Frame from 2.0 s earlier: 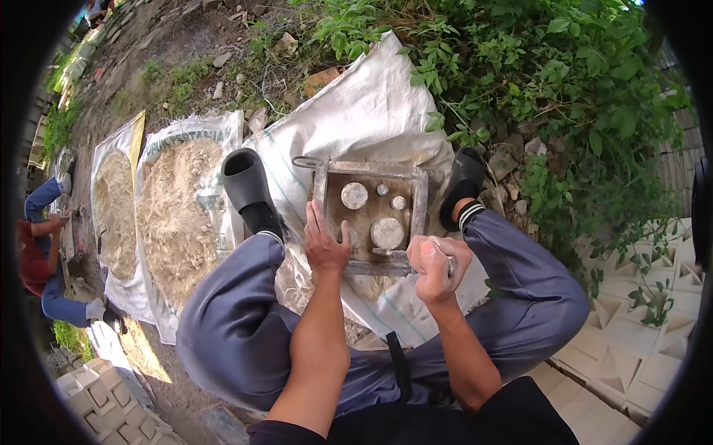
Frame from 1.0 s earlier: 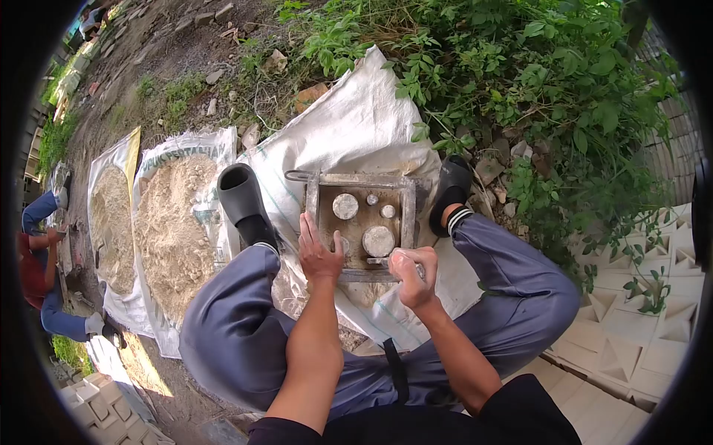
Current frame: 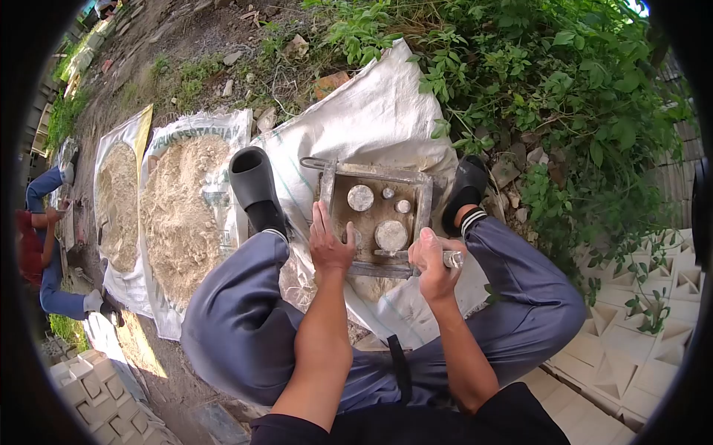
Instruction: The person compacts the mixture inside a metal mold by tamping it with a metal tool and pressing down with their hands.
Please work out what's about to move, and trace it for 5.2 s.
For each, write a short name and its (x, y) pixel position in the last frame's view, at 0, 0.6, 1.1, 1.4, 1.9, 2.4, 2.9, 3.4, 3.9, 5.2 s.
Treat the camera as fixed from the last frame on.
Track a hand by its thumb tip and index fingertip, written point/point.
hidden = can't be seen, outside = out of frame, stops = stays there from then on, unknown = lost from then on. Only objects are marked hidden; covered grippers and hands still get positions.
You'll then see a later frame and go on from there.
metal tamping tool: (414, 257) (414, 269) (423, 275) (433, 270) (424, 275) (417, 276) (420, 273) (413, 275) (416, 275) (456, 255)
right hand: (427, 233)/(420, 263) (426, 251)/(422, 281) (424, 258)/(426, 284) (443, 256)/(439, 280) (429, 267)/(429, 282) (419, 270)/(422, 288) (428, 258)/(422, 280) (424, 264)/(418, 284) (416, 265)/(416, 285) (458, 222)/(449, 247)

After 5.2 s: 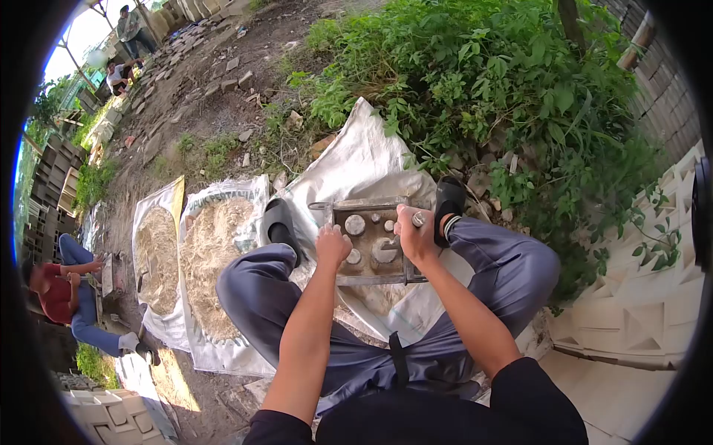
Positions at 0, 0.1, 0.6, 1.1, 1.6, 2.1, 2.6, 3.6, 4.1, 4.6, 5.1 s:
metal tamping tool: (405, 230) (403, 227) (409, 226) (405, 225) (407, 233) (404, 246) (413, 240) (413, 252) (410, 232) (406, 207) (401, 190)
left hand: (345, 238)/(337, 229) (350, 242)/(345, 234) (385, 285)/(375, 268) (357, 257)/(339, 235) (354, 252)/(336, 235) (354, 252)/(338, 236) unknown
right hand: (398, 206)/(400, 227) (397, 206)/(400, 222) (399, 200)/(399, 215) (402, 194)/(408, 221) (412, 213)/(411, 229) (406, 229)/(411, 238) (420, 221)/(421, 230) (418, 233)/(418, 245) (419, 210)/(419, 222) (414, 181)/(414, 191) (405, 167)/(407, 173)

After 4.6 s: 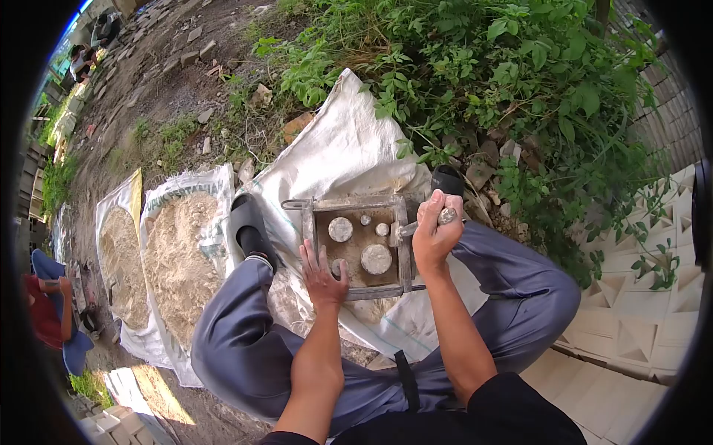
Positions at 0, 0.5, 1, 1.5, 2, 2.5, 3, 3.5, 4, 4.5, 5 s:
metal tamping tool: (418, 227) (413, 206) (416, 212) (412, 247) (406, 290) (413, 285) (420, 282) (422, 283) (417, 285) stops
right hand: (430, 194)/(428, 206) (418, 174)/(420, 182) (417, 179)/(420, 191) (412, 223)/(414, 236) (401, 285)/(406, 288) (418, 270)/(419, 280) (436, 260)/(432, 278) (435, 259)/(431, 275) (431, 265)/(430, 283) (431, 263)/(425, 278) (409, 266)/(412, 289)

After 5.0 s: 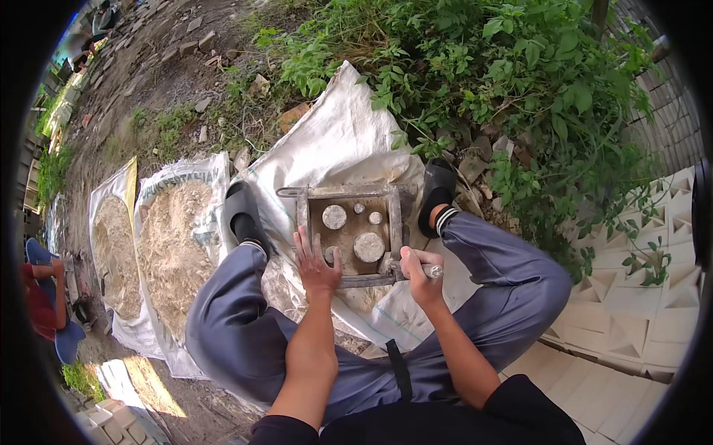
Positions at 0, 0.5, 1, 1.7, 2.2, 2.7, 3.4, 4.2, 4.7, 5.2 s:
metal tamping tool: (405, 268) (409, 275) (396, 275) (399, 280) (393, 270) (369, 279) (328, 283) (384, 290) (386, 298) (344, 293)
right hand: (402, 250)/(405, 273) (418, 255)/(418, 283) (398, 256)/(398, 279) (400, 263)/(399, 281) (392, 251)/(396, 274) (364, 263)/(373, 287) (321, 270)/(330, 290) (381, 275)/(382, 295) (372, 280)/(378, 299) (330, 276)/(341, 294)

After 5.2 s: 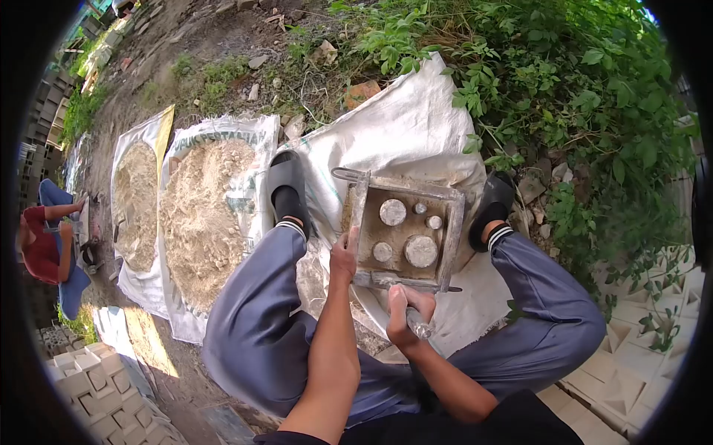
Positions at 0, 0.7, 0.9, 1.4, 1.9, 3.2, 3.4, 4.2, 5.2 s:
metal tamping tool: (405, 308) (415, 305) (445, 315) (453, 316) (444, 309) (435, 311) (443, 294) (442, 303) (526, 287)
left hand: (356, 228)/(356, 233) (353, 229)/(355, 236) (354, 226)/(354, 237) (357, 227)/(353, 239) (357, 228)/(354, 240) (355, 226)/(352, 238) (355, 225)/(353, 235) (354, 227)/(352, 239) (469, 295)/(467, 254)
right hand: (395, 288)/(400, 308) (418, 297)/(415, 317) (438, 299)/(434, 317) (448, 305)/(447, 321) (439, 299)/(438, 314) (429, 303)/(427, 315) (448, 278)/(443, 299) (446, 291)/(440, 309) (540, 256)/(512, 277)

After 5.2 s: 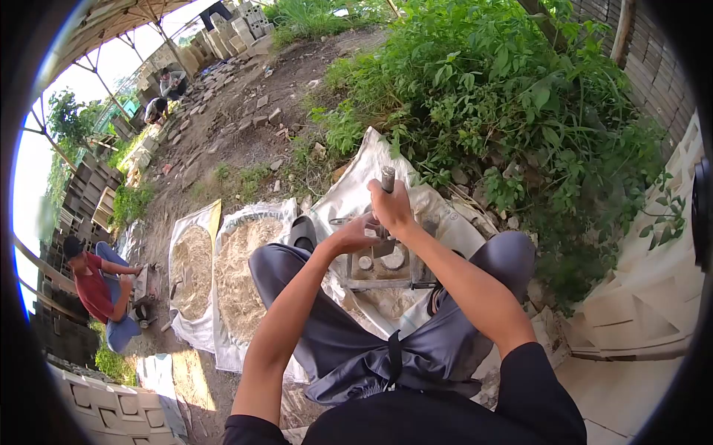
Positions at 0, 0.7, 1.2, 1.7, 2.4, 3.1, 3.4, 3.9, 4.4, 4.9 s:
metal tamping tool: (385, 207) (367, 198) (372, 206) (348, 213) (354, 214) (347, 213) (347, 217) stops
left hand: (382, 239)/(381, 222) (347, 240)/(329, 236) (348, 250)/(340, 246) (344, 250)/(341, 245) (345, 251)/(341, 249) (343, 249)/(345, 254) stops
right hand: (370, 184)/(374, 204) (351, 181)/(361, 199) (400, 184)/(394, 202) (352, 200)/(353, 218) (347, 201)/(354, 220) (349, 198)/(356, 220) (354, 199)/(358, 222) (347, 198)/(352, 221) (342, 212)/(353, 229) (340, 210)/(352, 229)

